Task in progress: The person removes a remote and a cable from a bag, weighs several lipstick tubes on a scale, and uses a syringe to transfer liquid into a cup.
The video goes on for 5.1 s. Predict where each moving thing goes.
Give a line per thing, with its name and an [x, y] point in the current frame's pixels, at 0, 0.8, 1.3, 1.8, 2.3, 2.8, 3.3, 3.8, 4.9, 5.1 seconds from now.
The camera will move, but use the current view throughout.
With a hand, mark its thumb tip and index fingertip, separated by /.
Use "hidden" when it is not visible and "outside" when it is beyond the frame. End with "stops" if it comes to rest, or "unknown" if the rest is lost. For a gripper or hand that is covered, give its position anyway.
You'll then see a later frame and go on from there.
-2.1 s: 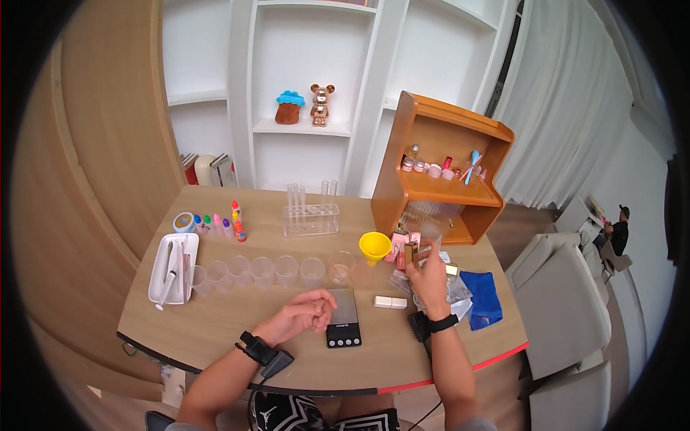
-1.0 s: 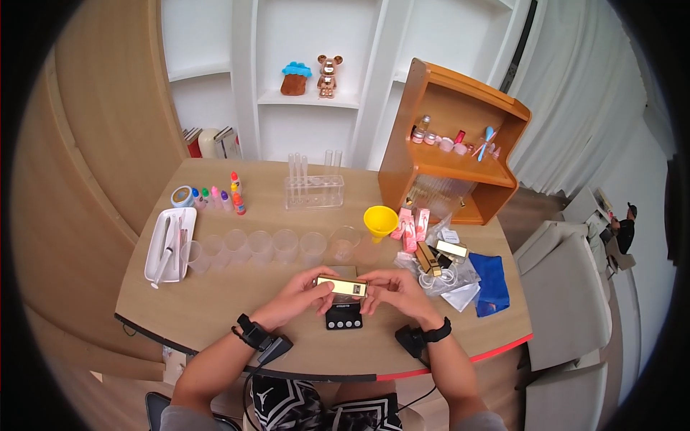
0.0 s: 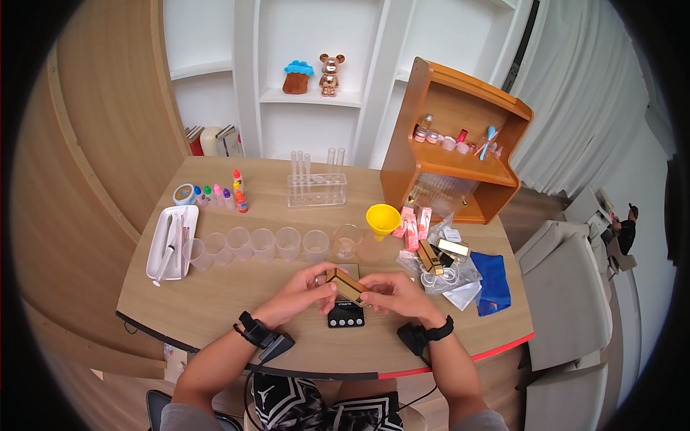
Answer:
gold lipstick box: [347, 286] [454, 220] [459, 220] [445, 236] stops
pink lipstick box: [424, 222] [424, 222] [424, 222] [424, 222] [424, 222] [433, 220] [348, 291] [342, 290] [345, 287] [348, 286]
right hand: [362, 298]/[355, 288] [457, 235]/[456, 229] [465, 234]/[466, 228] [452, 247]/[458, 235] [425, 224]/[436, 211] [446, 220]/[450, 201] [364, 281]/[365, 277] [368, 291]/[355, 281] [374, 290]/[357, 278] [367, 287]/[355, 277]

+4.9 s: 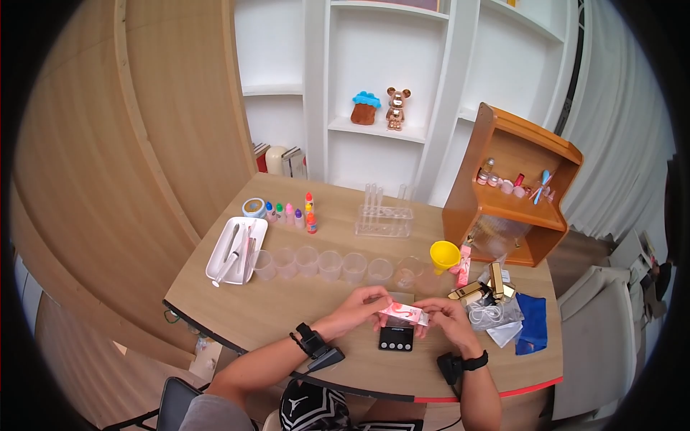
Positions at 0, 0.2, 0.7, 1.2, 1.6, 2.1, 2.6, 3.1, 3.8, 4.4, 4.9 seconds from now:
gold lipstick box: [496, 280] [496, 280] [496, 280] [498, 277] [501, 274] [505, 277] hidden hidden hidden hidden [530, 290]
pink lipstick box: [402, 312] [405, 312] [479, 280] [506, 275] [486, 303] [493, 289] [496, 287] [498, 294] [499, 292] [499, 302] hidden
pink lipstick box: [463, 273] [463, 273] [463, 273] [463, 273] [463, 273] [463, 273] [463, 273] [463, 273] [463, 273] [481, 271] [467, 284]
dark green lipstick tube: hidden hidden hidden [506, 289] [501, 299] hidden hidden hidden hidden hidden [522, 306]
left hand: [390, 299]/[395, 305] [391, 303]/[397, 302] [479, 282]/[479, 273] [516, 278]/[518, 269] [481, 306]/[487, 292] [482, 281]/[494, 265] [467, 293]/[483, 264] [489, 284]/[490, 267] [460, 286]/[465, 277] [486, 314]/[502, 296] [480, 282]/[483, 275]
right hand: [426, 319]/[413, 306] [421, 315]/[411, 305] [492, 279]/[478, 269] [505, 278]/[499, 272] [501, 289]/[506, 283] [503, 283]/[507, 277] [492, 290]/[501, 276] [499, 284]/[502, 280] [501, 285]/[501, 282] [501, 277]/[493, 281] [487, 292]/[480, 290]

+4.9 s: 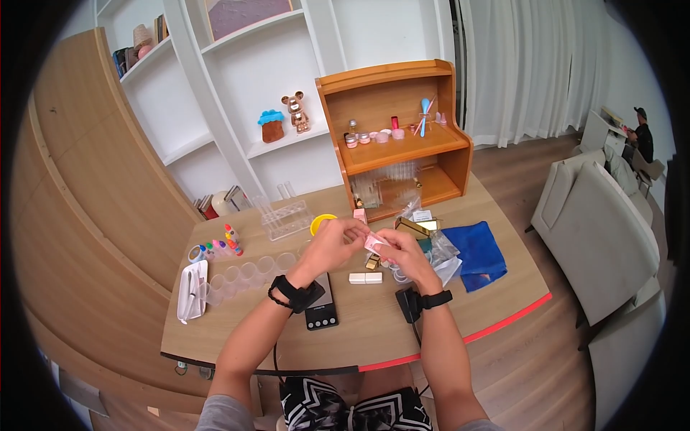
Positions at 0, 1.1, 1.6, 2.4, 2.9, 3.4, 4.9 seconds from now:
pink lipstick box: [376, 244] [379, 250] [391, 248] [376, 244] [385, 232] [380, 233] [385, 265]
left hand: [361, 238]/[366, 231] [365, 245]/[367, 239] [377, 252]/[376, 229] [373, 241]/[374, 229] [379, 243]/[374, 225] [383, 238]/[380, 220] [379, 270]/[375, 251]
right hand: [375, 246]/[371, 246] [377, 248]/[374, 253] [397, 223]/[387, 245] [393, 218]/[382, 244] [402, 216]/[386, 238] [404, 216]/[384, 239] [431, 221]/[431, 225]

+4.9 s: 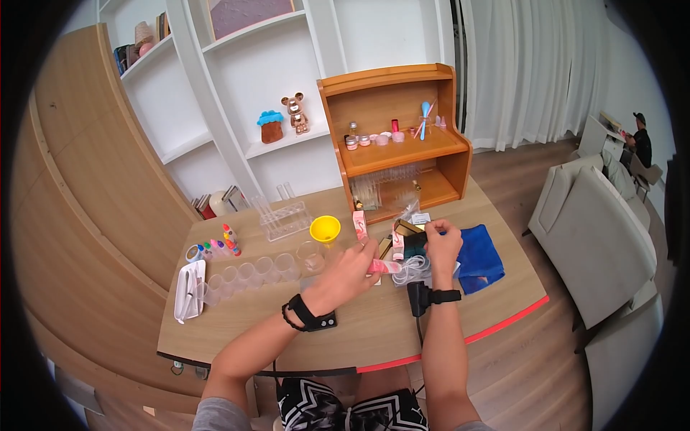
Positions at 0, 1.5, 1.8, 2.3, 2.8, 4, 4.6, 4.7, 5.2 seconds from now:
pink lipstick box: [360, 224] [360, 224] [360, 224] [360, 224] [360, 224] hidden [396, 223] [397, 224] [398, 228]
left hand: [378, 271]/[374, 253] [384, 284]/[384, 264] [391, 283]/[389, 262] [385, 299]/[401, 274] [400, 275]/[412, 247] [365, 224]/[366, 220] [374, 223]/[374, 218] [377, 231]/[378, 222] [383, 238]/[387, 228]
right hand: [430, 224]/[430, 228] [417, 242]/[422, 229] [420, 234]/[423, 229] [418, 231]/[420, 231] [417, 231]/[419, 231] [413, 229]/[413, 230] [405, 222]/[404, 210] [407, 222]/[407, 209] [408, 223]/[410, 206]

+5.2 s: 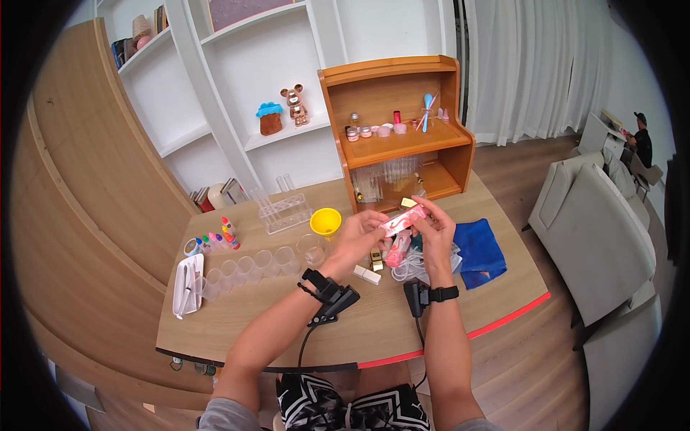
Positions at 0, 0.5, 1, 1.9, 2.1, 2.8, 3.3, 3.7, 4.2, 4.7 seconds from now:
left hand: [385, 231]/[389, 221] [391, 241]/[399, 228] [394, 241]/[403, 228] [387, 230]/[396, 232] [385, 229]/[394, 232] [391, 235]/[395, 225] [388, 236]/[401, 222] [347, 258]/[356, 253] [287, 289]/[293, 291] [272, 284]/[282, 289]
right hand: [411, 216]/[412, 199] [414, 221]/[415, 198] [410, 221]/[408, 200] [418, 211]/[419, 195] [426, 208]/[427, 194] [426, 217]/[427, 217] [425, 217]/[426, 215] [420, 218]/[419, 216] [379, 261]/[378, 249] [390, 249]/[382, 239]

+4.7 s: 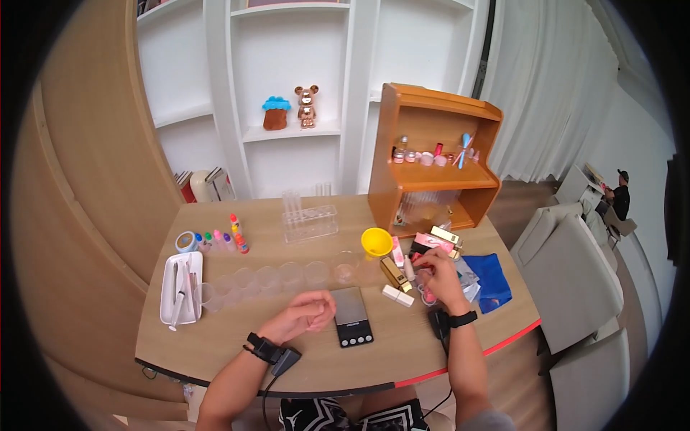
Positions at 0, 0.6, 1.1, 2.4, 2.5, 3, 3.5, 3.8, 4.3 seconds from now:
pink lipstick box: [428, 289] [428, 289] [428, 289] [429, 277] [425, 279] [347, 309] [322, 294] stops
left hand: [324, 306]/[332, 312] [323, 302]/[320, 308] [323, 301]/[319, 307] [325, 301]/[318, 308] [326, 303]/[321, 309] [338, 302]/[355, 291] [319, 286]/[333, 288] [312, 281]/[335, 296] [317, 286]/[339, 295]
right hand: [425, 273]/[419, 264] [440, 258]/[434, 254] [443, 256]/[438, 251] [430, 266]/[427, 251] [427, 267]/[419, 250] [354, 301]/[346, 275] [417, 255]/[416, 251] [432, 267]/[432, 255] [429, 273]/[434, 262]

